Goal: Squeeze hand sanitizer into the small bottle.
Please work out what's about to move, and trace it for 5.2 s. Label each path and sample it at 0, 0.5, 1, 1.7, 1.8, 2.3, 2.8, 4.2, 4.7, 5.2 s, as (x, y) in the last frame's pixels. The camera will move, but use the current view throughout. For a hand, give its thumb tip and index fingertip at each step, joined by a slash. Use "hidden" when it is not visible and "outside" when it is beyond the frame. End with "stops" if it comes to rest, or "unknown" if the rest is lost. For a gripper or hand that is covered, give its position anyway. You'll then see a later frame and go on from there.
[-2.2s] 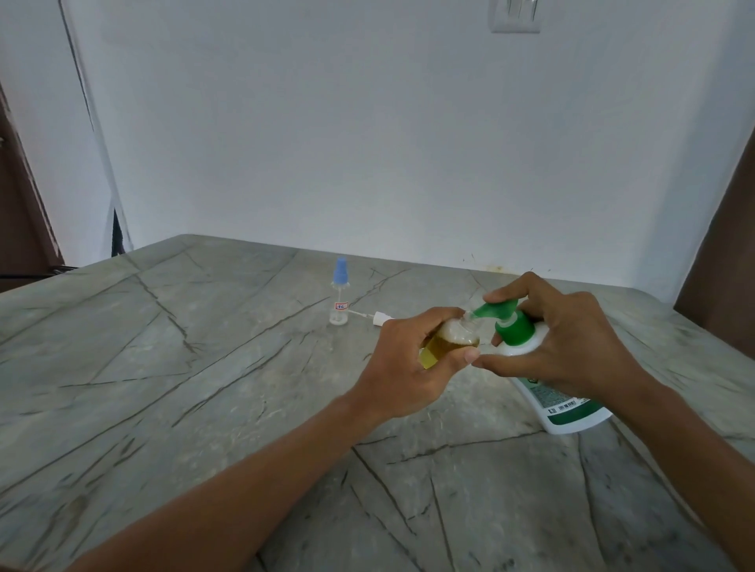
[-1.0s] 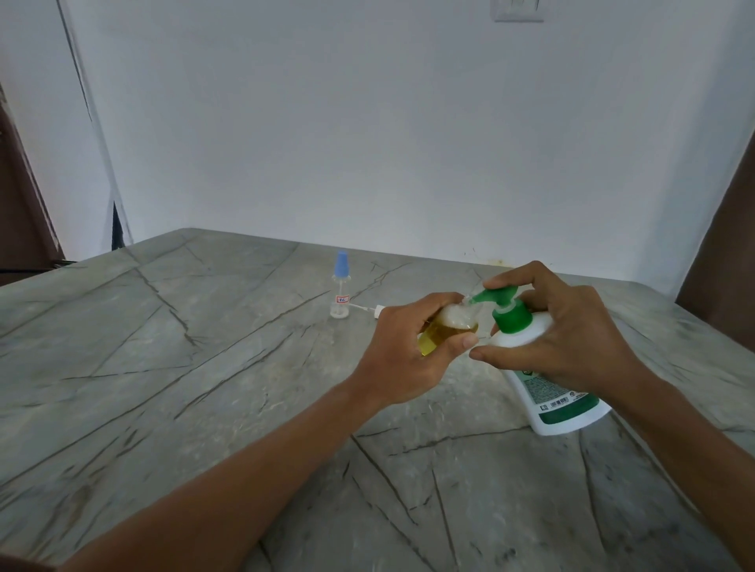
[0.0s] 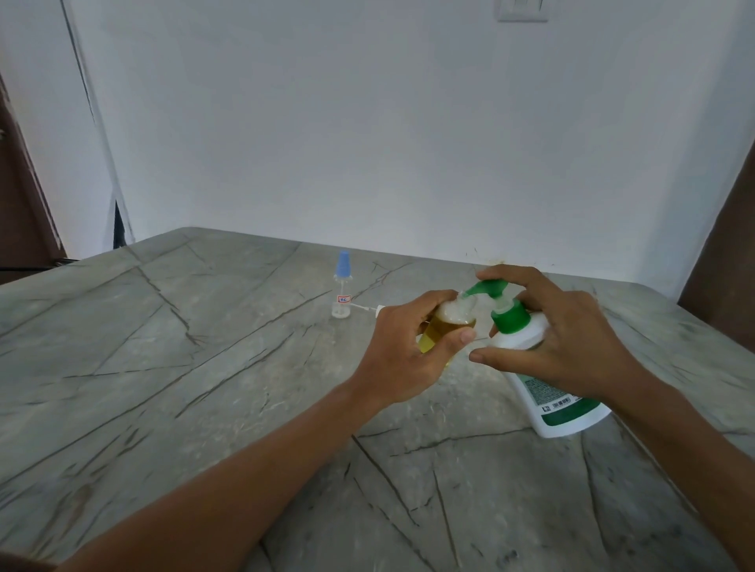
right hand: (474, 361)/(479, 272) (475, 357)/(487, 282) (476, 354)/(490, 285) (474, 355)/(485, 281) (474, 353)/(488, 287) (472, 352)/(483, 276) (473, 355)/(484, 267) (477, 372)/(480, 274) (476, 366)/(488, 286) (476, 362)/(488, 283)

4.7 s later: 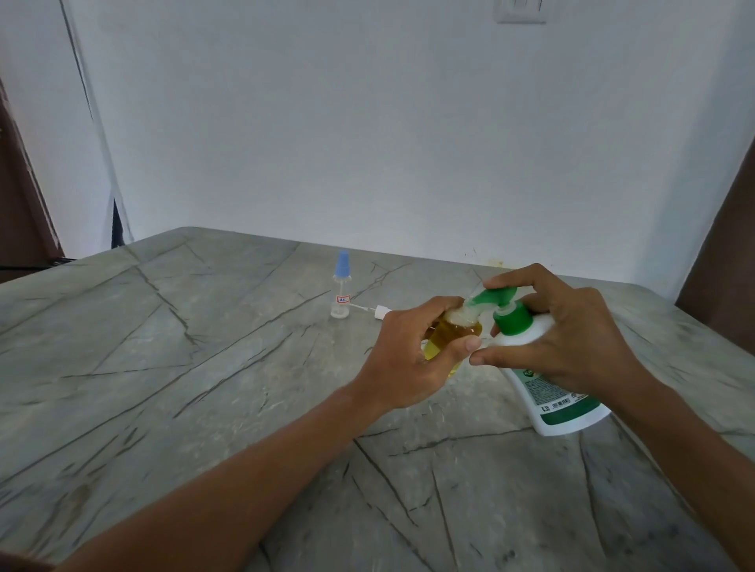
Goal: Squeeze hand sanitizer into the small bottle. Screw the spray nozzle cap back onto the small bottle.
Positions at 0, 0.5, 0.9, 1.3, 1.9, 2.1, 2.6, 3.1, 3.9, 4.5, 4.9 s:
white sanitizer bottle with green pump: (540, 370) (541, 370) (540, 368) (545, 372) (544, 372) (542, 370) (543, 371) (545, 363) (523, 356) (548, 309) (546, 296)
small bottle of yellow liquid: (449, 334) (452, 334) (449, 331) (454, 338) (454, 337) (450, 334) (454, 335) (461, 333) (459, 324) (440, 318) (423, 317)
left hand: (475, 328)/(461, 302) (476, 326)/(464, 298) (472, 323)/(461, 296) (478, 331)/(465, 304) (479, 332)/(466, 305) (474, 326)/(463, 301) (478, 329)/(466, 302) (481, 331)/(465, 299) (478, 320)/(460, 289) (462, 317)/(441, 286) (442, 314)/(421, 289)
right hand: (475, 366)/(487, 287) (475, 362)/(487, 283) (476, 368)/(480, 270) (481, 366)/(489, 288) (483, 368)/(491, 287) (478, 369)/(482, 278) (481, 366)/(488, 282) (487, 360)/(498, 258) (488, 335)/(519, 246) (535, 318)/(586, 211) (532, 298)/(565, 225)

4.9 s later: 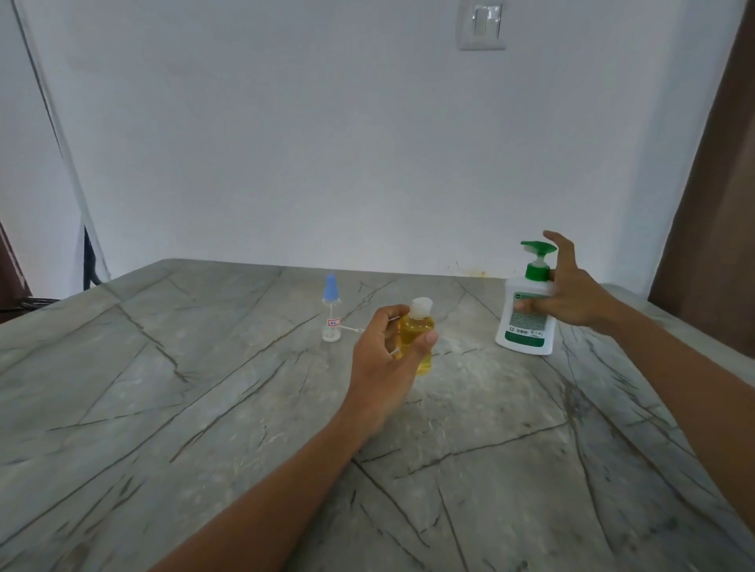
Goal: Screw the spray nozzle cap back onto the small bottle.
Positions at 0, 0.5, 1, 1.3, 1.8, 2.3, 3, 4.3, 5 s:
small bottle of yellow liquid: (416, 336) (408, 333) (357, 324) (353, 323) (373, 325) (420, 348) (420, 349) (417, 347) (422, 352)
white spray nozzle cap with tube: (377, 335) (377, 335) (377, 335) (377, 335) (424, 294) (507, 223) (462, 250) (423, 307) (425, 316)
left hand: (435, 331)/(411, 309) (428, 330)/(401, 307) (378, 315)/(352, 300) (376, 312)/(350, 299) (395, 318)/(369, 301) (446, 347)/(416, 319) (445, 347)/(415, 317) (447, 341)/(414, 314) (450, 348)/(422, 316)
right hand: (517, 308)/(541, 236) (521, 306)/(557, 234) (441, 307)/(444, 285) (384, 333)/(386, 311) (391, 332)/(390, 334) (498, 235)/(495, 217) (461, 261)/(454, 246) (430, 313)/(416, 302) (404, 307)/(462, 301)

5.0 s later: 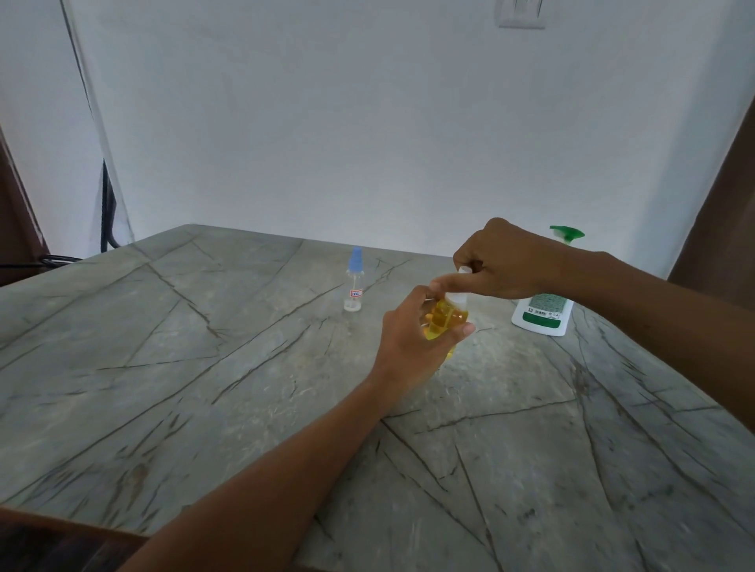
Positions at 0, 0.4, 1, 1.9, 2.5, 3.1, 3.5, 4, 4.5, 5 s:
small bottle of yellow liquid: (445, 324) (444, 324) (446, 322) (444, 320) (445, 320) (452, 324) (447, 318) (438, 314) (452, 306) (448, 296)
white spray nozzle cap with tube: (460, 285) (457, 285) (456, 284) (453, 282) (455, 284) (464, 283) (457, 277) (440, 280) (457, 271) (451, 265)
left hand: (473, 322)/(446, 291) (471, 318)/(444, 293) (471, 317)/(444, 292) (467, 313)/(444, 291) (469, 313)/(445, 291) (474, 318)/(450, 294) (467, 313)/(446, 290) (459, 312)/(437, 288) (425, 286)/(424, 286) (406, 287)/(417, 291)
right hand: (435, 279)/(488, 277) (450, 290)/(443, 281) (441, 285)/(445, 281) (442, 287)/(433, 274) (445, 290)/(449, 284) (442, 283)/(479, 288) (427, 283)/(479, 283) (431, 345)/(447, 302) (436, 317)/(457, 299) (434, 304)/(456, 292)

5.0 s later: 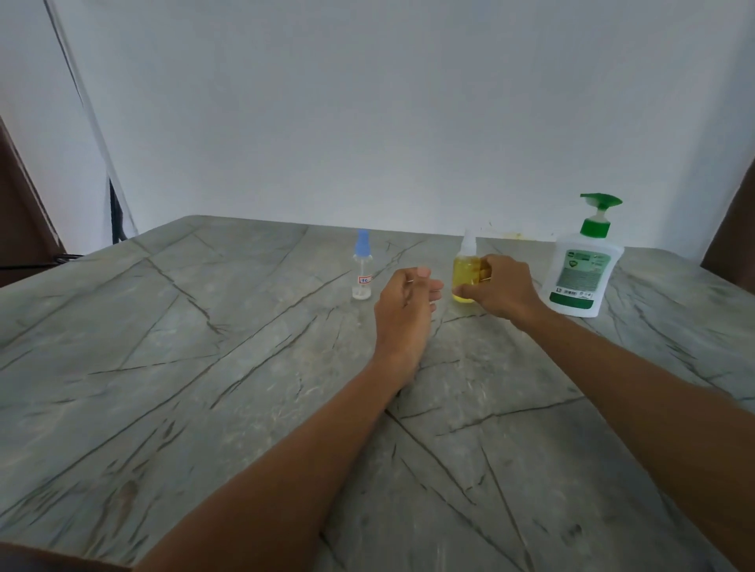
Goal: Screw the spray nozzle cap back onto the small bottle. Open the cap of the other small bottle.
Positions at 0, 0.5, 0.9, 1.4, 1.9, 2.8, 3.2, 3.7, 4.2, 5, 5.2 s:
small clear bottle with red label: (362, 278) (362, 278) (362, 278) (362, 270) (441, 274) (472, 286) (468, 294) (464, 290) (459, 288) (444, 281) (450, 284)
blue spray cap: (362, 244) (362, 244) (362, 244) (363, 244) (450, 244) (484, 246) (487, 251) (487, 245) (486, 237) (578, 230) (551, 270)
left hand: (419, 271)/(432, 274) (417, 273)/(429, 276) (376, 274)/(370, 258) (377, 262)/(356, 255) (462, 274)/(432, 252) (496, 283)/(474, 273) (498, 288)/(473, 275) (496, 283)/(472, 271) (493, 282)/(468, 268) (460, 275)/(442, 268) (465, 280)/(449, 271)
right hand: (451, 288)/(474, 273) (449, 298)/(474, 279) (462, 313)/(477, 284) (462, 320)/(468, 295) (448, 217)/(464, 217) (495, 262)/(456, 245) (487, 276)/(464, 260) (479, 280)/(468, 246) (464, 262)/(480, 250) (563, 236)/(567, 230) (535, 272)/(544, 270)

